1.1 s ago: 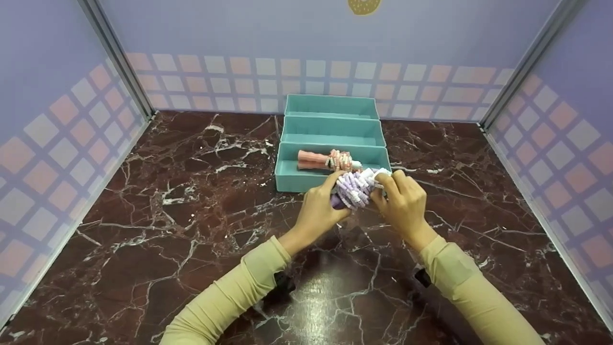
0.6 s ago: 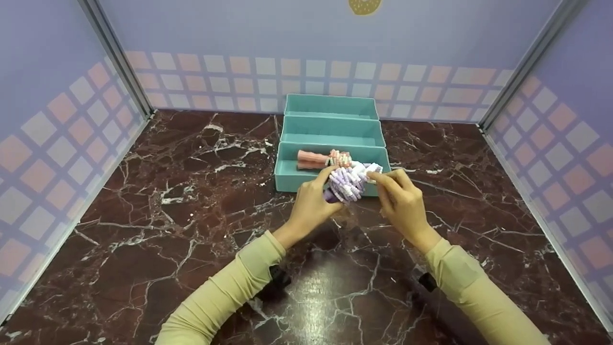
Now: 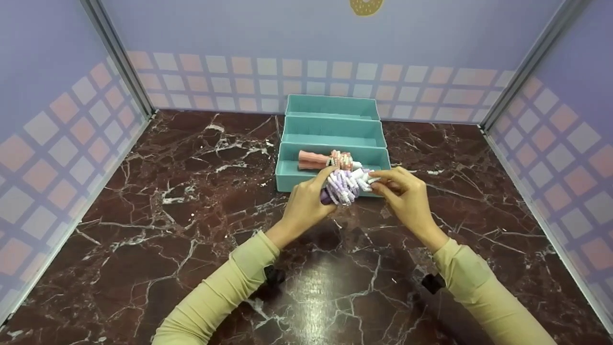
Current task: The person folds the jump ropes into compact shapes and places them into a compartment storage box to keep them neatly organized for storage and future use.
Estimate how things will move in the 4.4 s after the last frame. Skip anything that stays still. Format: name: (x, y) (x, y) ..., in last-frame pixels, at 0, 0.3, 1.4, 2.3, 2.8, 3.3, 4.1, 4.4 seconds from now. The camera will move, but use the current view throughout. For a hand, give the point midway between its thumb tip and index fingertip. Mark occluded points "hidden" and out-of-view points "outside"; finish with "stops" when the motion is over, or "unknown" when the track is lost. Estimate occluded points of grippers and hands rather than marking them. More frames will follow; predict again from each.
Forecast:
purple and white beaded jump rope: (342, 187) (341, 183) (342, 174) (338, 163) (331, 149) (316, 152) (321, 123) (323, 111)
left hand: (331, 182) (333, 180) (337, 173) (334, 159) (326, 146) (310, 146) (310, 114) (312, 103)
right hand: (368, 177) (373, 175) (383, 166) (381, 157) (373, 160) (363, 169) (361, 183) (359, 186)

